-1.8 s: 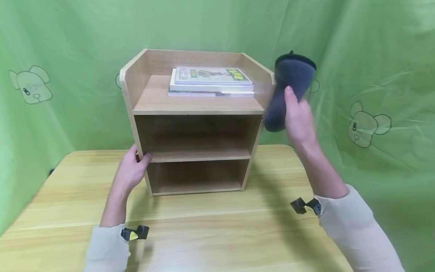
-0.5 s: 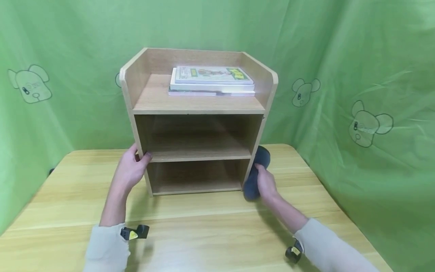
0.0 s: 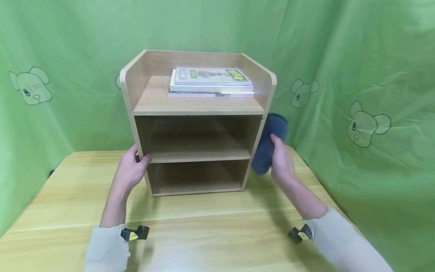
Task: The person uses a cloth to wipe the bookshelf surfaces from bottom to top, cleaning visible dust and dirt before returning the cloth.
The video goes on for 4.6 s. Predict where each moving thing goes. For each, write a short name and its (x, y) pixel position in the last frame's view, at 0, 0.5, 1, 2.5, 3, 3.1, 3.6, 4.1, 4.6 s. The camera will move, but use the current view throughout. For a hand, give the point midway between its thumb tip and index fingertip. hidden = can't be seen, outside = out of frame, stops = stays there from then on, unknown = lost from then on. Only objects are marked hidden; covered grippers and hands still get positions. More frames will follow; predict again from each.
dark blue-gray cloth: (268, 143) (291, 88) (278, 124) (255, 178) (270, 142) (275, 130) (291, 90) (294, 97) (243, 154)
right hand: (280, 134) (297, 87) (284, 124) (261, 168) (279, 133) (284, 121) (290, 92) (295, 103) (252, 157)

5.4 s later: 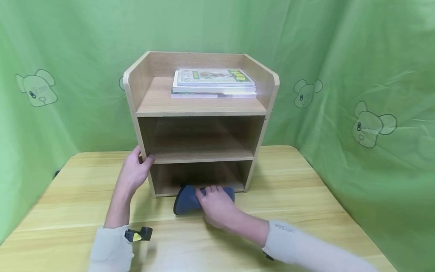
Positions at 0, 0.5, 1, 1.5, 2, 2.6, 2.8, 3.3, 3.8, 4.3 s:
dark blue-gray cloth: (201, 199) (200, 204) (201, 224) stops
left hand: (164, 148) (165, 149) (165, 149) (164, 150) (165, 150) (165, 150) (165, 153) (184, 177) (241, 219) (237, 234)
right hand: (213, 198) (205, 205) (218, 174) (269, 140) (265, 141) (259, 148) stops

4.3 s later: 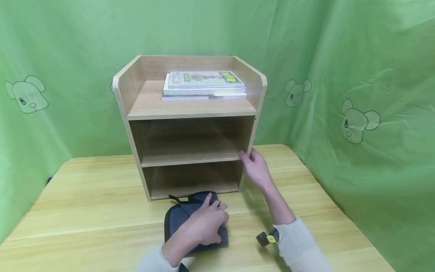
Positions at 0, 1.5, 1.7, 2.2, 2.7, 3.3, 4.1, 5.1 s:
dark blue-gray cloth: (195, 222) (196, 217) (194, 216) (193, 215) (192, 197) (101, 105) (120, 110) (139, 175)
left hand: (231, 232) (222, 228) (219, 225) (217, 219) (207, 187) (98, 87) (127, 95) (149, 162)

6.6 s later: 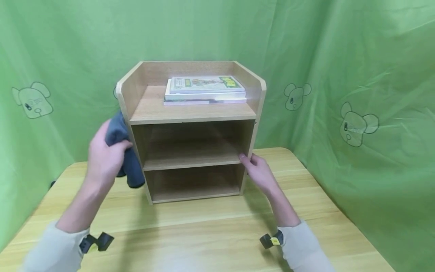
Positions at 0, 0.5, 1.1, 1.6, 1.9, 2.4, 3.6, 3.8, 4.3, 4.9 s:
dark blue-gray cloth: (126, 150) (116, 113) (136, 166) (146, 199) (146, 199) (138, 183) (119, 115) (126, 137) (139, 180) (147, 199)
left hand: (139, 130) (129, 100) (145, 150) (156, 180) (157, 183) (153, 170) (137, 112) (140, 128) (155, 171) (158, 182)

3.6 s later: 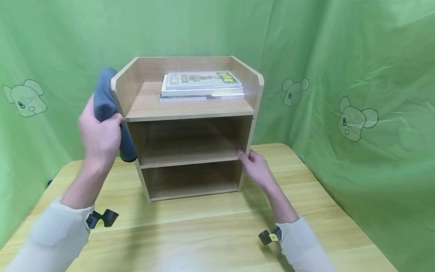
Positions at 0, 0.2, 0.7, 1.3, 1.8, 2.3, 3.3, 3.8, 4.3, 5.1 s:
dark blue-gray cloth: (113, 113) (121, 135) (136, 178) (144, 197) (144, 199) (136, 198) (50, 163) (78, 192) (77, 193) (73, 195)
left hand: (132, 110) (136, 126) (152, 169) (156, 181) (154, 187) (148, 188) (71, 160) (102, 188) (113, 182) (108, 186)

